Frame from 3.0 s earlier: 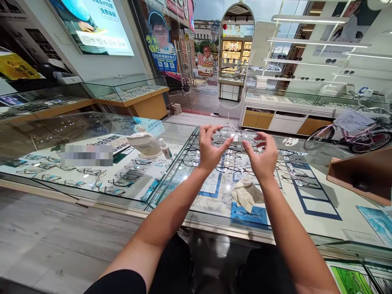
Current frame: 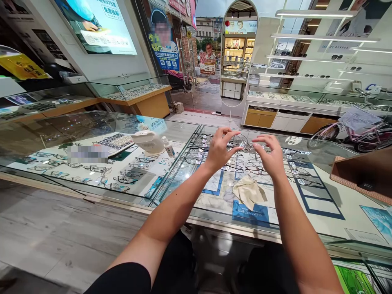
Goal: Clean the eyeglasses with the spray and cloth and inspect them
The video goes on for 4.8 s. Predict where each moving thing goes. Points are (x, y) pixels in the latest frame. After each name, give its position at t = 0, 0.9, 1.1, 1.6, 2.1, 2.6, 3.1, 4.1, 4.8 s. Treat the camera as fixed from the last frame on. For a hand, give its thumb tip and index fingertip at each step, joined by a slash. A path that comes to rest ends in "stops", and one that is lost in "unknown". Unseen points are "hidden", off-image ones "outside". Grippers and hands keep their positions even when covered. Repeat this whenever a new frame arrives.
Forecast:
thin-framed eyeglasses: (247, 145) (241, 143) (241, 141) (263, 145) (272, 149) (271, 147) (271, 147) (243, 145) (231, 135)
left hand: (243, 148)/(240, 133) (245, 146)/(242, 147) (241, 143)/(239, 146) (255, 144)/(254, 145) (257, 153)/(258, 155) (255, 148)/(255, 148) (259, 149)/(259, 149) (242, 145)/(241, 147) (231, 135)/(228, 138)
right hand: (253, 144)/(252, 143) (242, 149)/(241, 146) (254, 143)/(249, 140) (305, 127)/(295, 146) (299, 129)/(294, 149) (298, 131)/(292, 150) (293, 131)/(290, 149) (245, 146)/(246, 150) (256, 145)/(256, 149)

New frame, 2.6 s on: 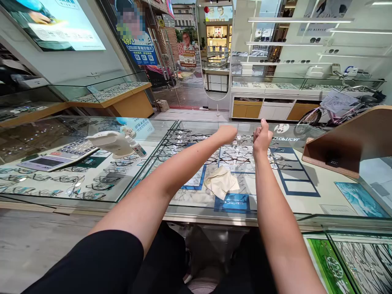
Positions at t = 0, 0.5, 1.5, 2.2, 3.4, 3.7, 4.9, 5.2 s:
thin-framed eyeglasses: (244, 136) (244, 137) (212, 137) (200, 128) (210, 134) (212, 137) (204, 139) (214, 132)
left hand: (231, 140)/(232, 139) (235, 140)/(236, 140) (211, 138)/(212, 139) (199, 128)/(198, 132) (207, 136)/(207, 138) (210, 138)/(210, 140) (182, 149)/(191, 151) (141, 142)/(132, 132)
right hand: (264, 117)/(262, 137) (257, 117)/(258, 137) (212, 138)/(216, 142) (226, 136)/(227, 140) (219, 134)/(223, 122) (210, 143)/(210, 137) (201, 148)/(203, 145) (208, 140)/(211, 137)

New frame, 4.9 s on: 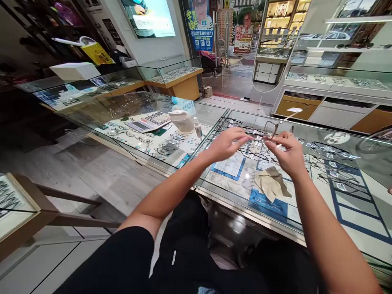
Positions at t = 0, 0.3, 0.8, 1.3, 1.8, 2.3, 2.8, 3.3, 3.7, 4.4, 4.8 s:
thin-framed eyeglasses: (269, 135) (284, 130) (289, 133) (291, 131) (296, 130) (286, 134) (269, 138) (288, 131) (292, 130) (297, 132) (300, 131)
small white spray bottle: (198, 127) (198, 124) (198, 124) (199, 121) (255, 123) (252, 128) (257, 134) (268, 138) (241, 112) (178, 133) (181, 134)
left hand: (248, 140)/(253, 144) (205, 124)/(200, 113) (200, 125)/(198, 116) (204, 125)/(202, 122) (249, 96)/(266, 119) (257, 107)/(258, 129) (264, 121)/(259, 140) (274, 134)/(259, 148) (247, 112)/(243, 120) (186, 138)/(180, 129) (186, 139)/(173, 128)
right hand: (265, 143)/(264, 140) (277, 136)/(275, 134) (287, 133)/(287, 135) (287, 133)/(288, 133) (297, 129)/(294, 131) (286, 131)/(283, 135) (269, 138)/(268, 144) (289, 129)/(283, 133) (296, 127)/(289, 131) (300, 128)/(295, 131) (302, 128)/(296, 131)

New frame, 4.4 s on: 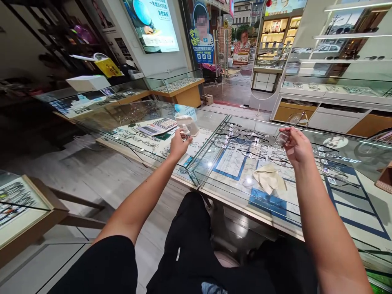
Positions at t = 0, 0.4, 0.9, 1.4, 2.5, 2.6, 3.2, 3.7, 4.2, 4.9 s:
thin-framed eyeglasses: (288, 131) (290, 130) (288, 130) (288, 128) (284, 128) (287, 127) (288, 128) (288, 127) (287, 127) (263, 137)
cream cleaning cloth: (269, 179) (269, 179) (269, 179) (262, 169) (256, 134) (255, 147) (257, 168) (256, 169) (256, 169) (252, 129)
left hand: (191, 139)/(185, 131) (191, 140)/(180, 130) (259, 171)/(252, 168) (268, 152)/(260, 158) (255, 134)/(261, 128) (258, 144)/(265, 138) (257, 169)/(272, 150) (256, 174)/(247, 164) (257, 164)/(256, 161) (257, 121)/(252, 126)
right hand: (290, 127)/(287, 130) (290, 127)/(287, 130) (290, 127)/(286, 129) (290, 126)/(285, 128) (287, 127)/(283, 132) (291, 126)/(288, 131) (292, 125)/(290, 129) (291, 125)/(288, 129) (290, 126)/(287, 130) (264, 136)/(262, 141)

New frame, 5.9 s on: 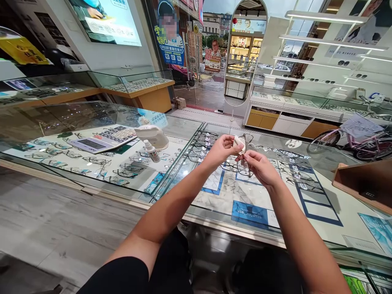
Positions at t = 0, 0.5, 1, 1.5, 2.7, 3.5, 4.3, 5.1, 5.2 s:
cream cleaning cloth: (239, 145) (246, 144) (246, 145) (247, 144) (249, 149) (251, 150) (243, 149) (243, 146) (245, 145)
left hand: (245, 146)/(236, 140) (247, 149)/(245, 151) (248, 150)/(244, 150) (245, 144)/(247, 148) (250, 148)/(248, 154) (250, 151)/(249, 157) (243, 141)/(243, 147) stops

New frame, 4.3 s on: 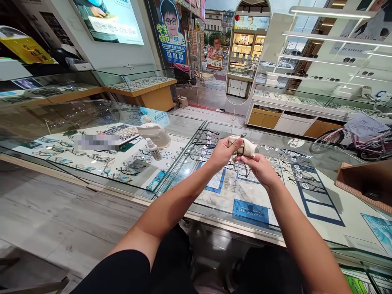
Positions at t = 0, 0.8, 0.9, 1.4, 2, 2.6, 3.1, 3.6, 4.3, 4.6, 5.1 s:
thin-framed eyeglasses: (242, 155) (244, 155) (245, 155) (241, 152) (242, 154) (259, 141) (251, 141) (250, 142) (254, 142) (250, 143) (250, 143)
cream cleaning cloth: (244, 147) (244, 144) (246, 144) (241, 142) (243, 145) (243, 144) (247, 153) (248, 156) (252, 154) (248, 156) (248, 155)
left hand: (244, 139)/(244, 145) (242, 141)/(245, 144) (246, 150)/(246, 144) (238, 134)/(243, 142) (242, 139)/(246, 145) (242, 138)/(249, 142) (250, 146)/(248, 158) (253, 153)/(252, 155) (254, 157)/(254, 153) (252, 149)/(252, 155) (255, 157)/(251, 151)
right hand: (241, 157)/(236, 159) (244, 156)/(240, 158) (245, 155)/(241, 158) (241, 154)/(237, 156) (241, 157)/(237, 159) (263, 141)/(259, 140) (254, 142)/(247, 144) (251, 145)/(244, 144) (256, 142)/(250, 143) (251, 145)/(245, 146) (252, 144)/(246, 144)

